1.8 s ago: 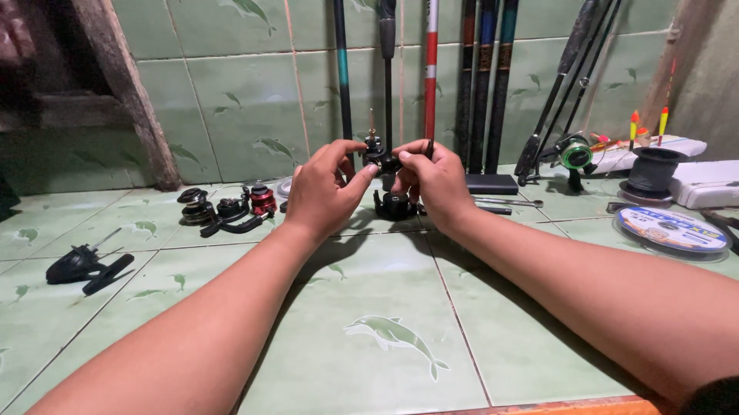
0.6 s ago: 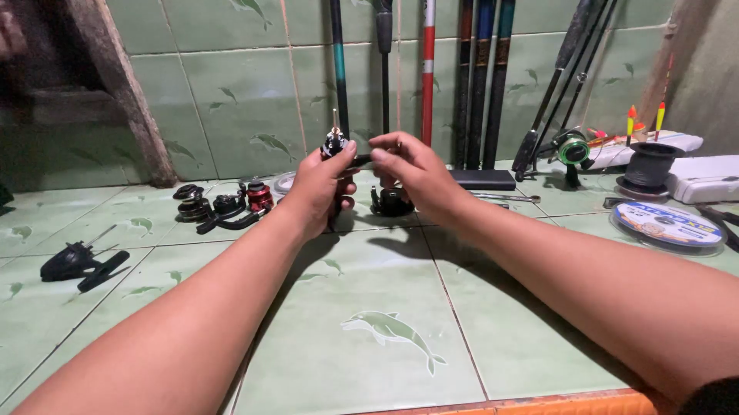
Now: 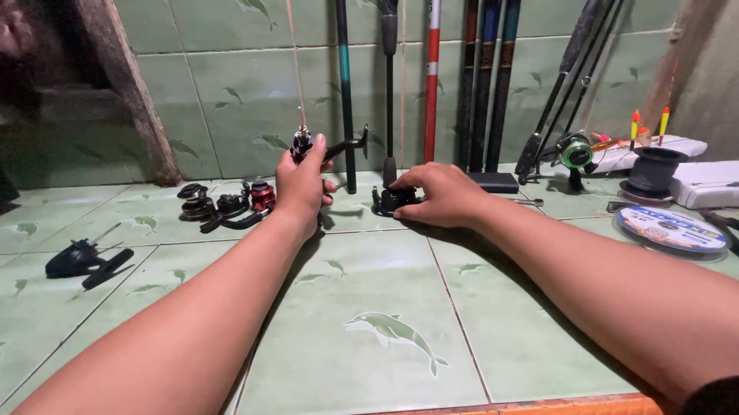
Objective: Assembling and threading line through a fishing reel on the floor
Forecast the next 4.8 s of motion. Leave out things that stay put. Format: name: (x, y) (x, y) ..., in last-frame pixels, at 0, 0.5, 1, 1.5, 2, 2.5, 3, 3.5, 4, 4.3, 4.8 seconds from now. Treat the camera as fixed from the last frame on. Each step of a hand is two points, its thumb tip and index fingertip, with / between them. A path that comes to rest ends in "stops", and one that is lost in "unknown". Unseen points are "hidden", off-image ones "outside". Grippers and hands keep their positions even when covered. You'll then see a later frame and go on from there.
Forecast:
black spinning reel body with shaft and handle: (305, 153) (298, 147) (303, 148) (317, 155) (317, 158) (352, 183) (344, 190) (420, 176) stops
black reel rotor: (395, 201) (368, 197) stops
curved bail wire with black ends: hidden hidden (417, 182) (417, 182) (417, 182) (417, 182) (417, 182) (432, 178) (438, 171) (440, 171) (508, 157)
left hand: (320, 137)/(317, 154) (316, 137)/(314, 154) (325, 139)/(314, 151) (337, 144)/(327, 157) (337, 149)/(327, 161) (365, 185)/(342, 181) (349, 197)/(334, 181) (420, 146)/(420, 130) (410, 186)/(407, 179) (402, 182)/(403, 180) (471, 165)/(470, 166)
right hand: (400, 214)/(397, 190) (373, 212)/(371, 187) (431, 176)/(440, 178) (461, 191)/(463, 190) (421, 206)/(431, 205) (475, 208)/(477, 202) (456, 187)/(453, 183) (445, 189)/(445, 186) (450, 183)/(449, 182) (451, 185)/(449, 183) (524, 173)/(524, 171)

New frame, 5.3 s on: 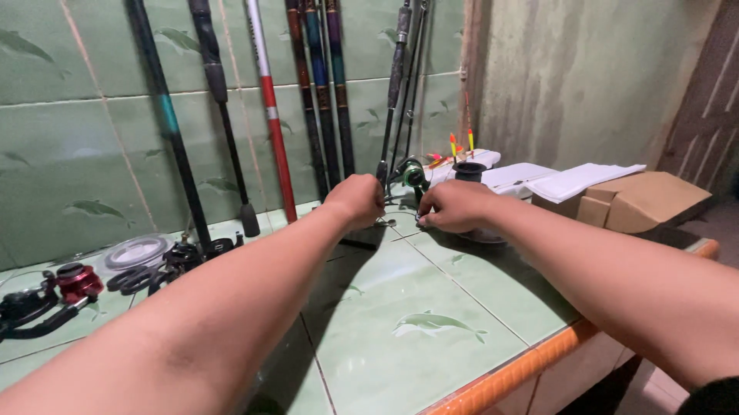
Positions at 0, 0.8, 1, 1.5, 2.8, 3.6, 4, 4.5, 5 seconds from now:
curved bail wire with black ends: (404, 214) (374, 221) stops
left hand: (381, 212)/(380, 211) (335, 205)/(336, 199) (287, 225)/(289, 216) (271, 247)/(272, 242) (362, 211)/(353, 212) (307, 213)/(310, 209) (269, 238)/(268, 235) (262, 249)/(259, 243) (255, 250)/(248, 242)
right hand: (425, 221)/(425, 220) (385, 206)/(382, 205) (335, 221)/(332, 218) (283, 245)/(281, 244) (371, 206)/(376, 209) (367, 208)/(369, 209) (303, 240)/(304, 238) (284, 240)/(289, 241) (267, 247)/(261, 249)

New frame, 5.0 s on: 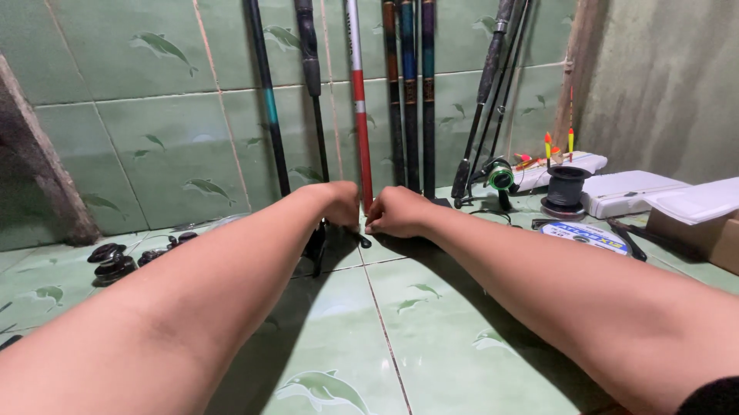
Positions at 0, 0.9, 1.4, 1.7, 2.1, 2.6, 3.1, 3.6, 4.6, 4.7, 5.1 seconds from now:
black spinning reel body with shaft and handle: (315, 244) (315, 244) (315, 244) (315, 244) (315, 244) (315, 244) (315, 244) (315, 244) (224, 287) (222, 287) (240, 293)
small black plastic rotor arm cover: (363, 241) (363, 241) (363, 241) (363, 241) (363, 241) (361, 239) (476, 203) hidden hidden hidden hidden
left hand: (359, 229)/(352, 221) (445, 205)/(440, 208) (501, 215)/(503, 217) (486, 213)/(489, 213) (385, 215)/(388, 213) (363, 229)/(359, 230) (449, 206)/(452, 203) (459, 210)/(464, 212) (258, 241)/(262, 239) (259, 246)/(260, 243) (281, 251)/(283, 247)
right hand: (375, 227)/(368, 228) (477, 210)/(479, 210) (525, 218)/(524, 217) (517, 211)/(514, 210) (427, 220)/(422, 219) (366, 245)/(378, 243) (487, 208)/(496, 212) (491, 210)/(495, 213) (356, 241)/(366, 241) (366, 246)/(377, 246) (360, 242)/(357, 239)

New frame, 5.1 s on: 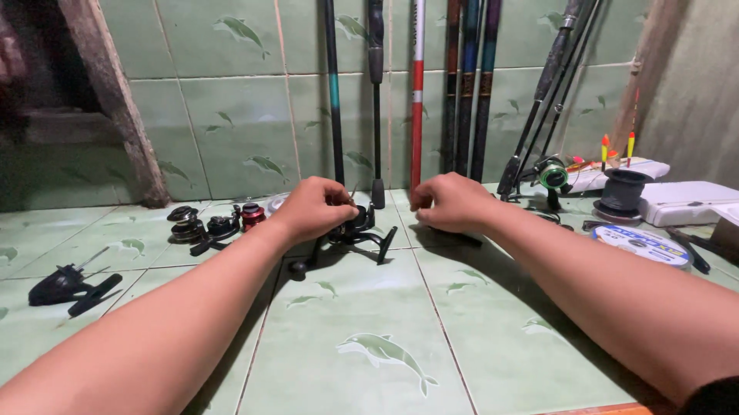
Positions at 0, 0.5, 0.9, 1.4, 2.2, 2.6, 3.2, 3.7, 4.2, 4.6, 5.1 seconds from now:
black spinning reel body with shaft and handle: (346, 227) (365, 230) (367, 230) (367, 222) (374, 225) (381, 220) (379, 220) (357, 229) stops
left hand: (350, 215)/(350, 212) (380, 214)/(373, 205) (376, 217)/(367, 203) (379, 231)/(374, 214) (376, 240)/(377, 227) (384, 237)/(383, 211) (381, 233)/(381, 209) (353, 217)/(351, 205) (336, 206)/(338, 202) (333, 210)/(336, 206) (330, 201)/(332, 196)
right hand: (424, 214)/(419, 212) (376, 205)/(379, 205) (373, 206)/(368, 195) (369, 205)/(367, 198) (377, 208)/(376, 198) (379, 201)/(389, 200) (388, 174)/(396, 184) (382, 186)/(383, 177) (347, 209)/(346, 200) (342, 215)/(340, 204) (366, 189)/(364, 185)

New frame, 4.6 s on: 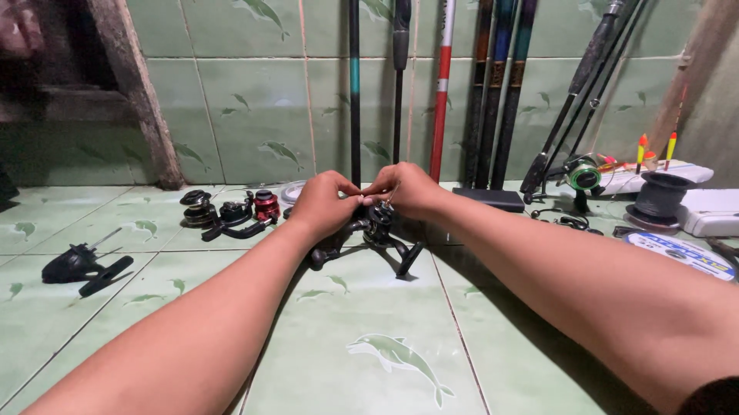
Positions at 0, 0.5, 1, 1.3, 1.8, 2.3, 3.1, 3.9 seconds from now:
slim black screwdriver: hidden (470, 229) (470, 229) (470, 229) (453, 197) (450, 168) (431, 168) (429, 167)
left hand: (356, 202)/(359, 198) (354, 192)/(356, 187) (388, 217)/(390, 203) (390, 219)/(391, 201) (388, 221)/(391, 201) (394, 221)/(392, 199) (398, 221)/(396, 200) (400, 227)/(397, 202)
right hand: (365, 206)/(363, 195) (392, 181)/(389, 178) (440, 192)/(436, 187) (473, 202)/(476, 203) (443, 194)/(440, 189) (429, 175)/(429, 162) (417, 169)/(430, 128) (416, 157)/(427, 121)

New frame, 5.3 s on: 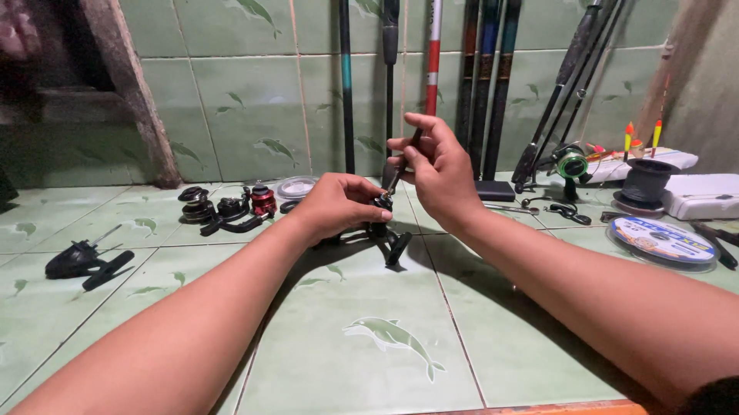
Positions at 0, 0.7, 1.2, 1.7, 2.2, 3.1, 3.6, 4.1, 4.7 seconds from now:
slim black screwdriver: (405, 159) (406, 160) (409, 157) (408, 159) (406, 159) (409, 156) (412, 153) (410, 187) hidden
right hand: (409, 146)/(408, 111) (402, 145)/(413, 107) (410, 145)/(413, 104) (401, 151)/(411, 111) (408, 147)/(411, 106) (402, 151)/(412, 126) (394, 167)/(394, 160) (411, 205)/(423, 212) (405, 209)/(399, 202)

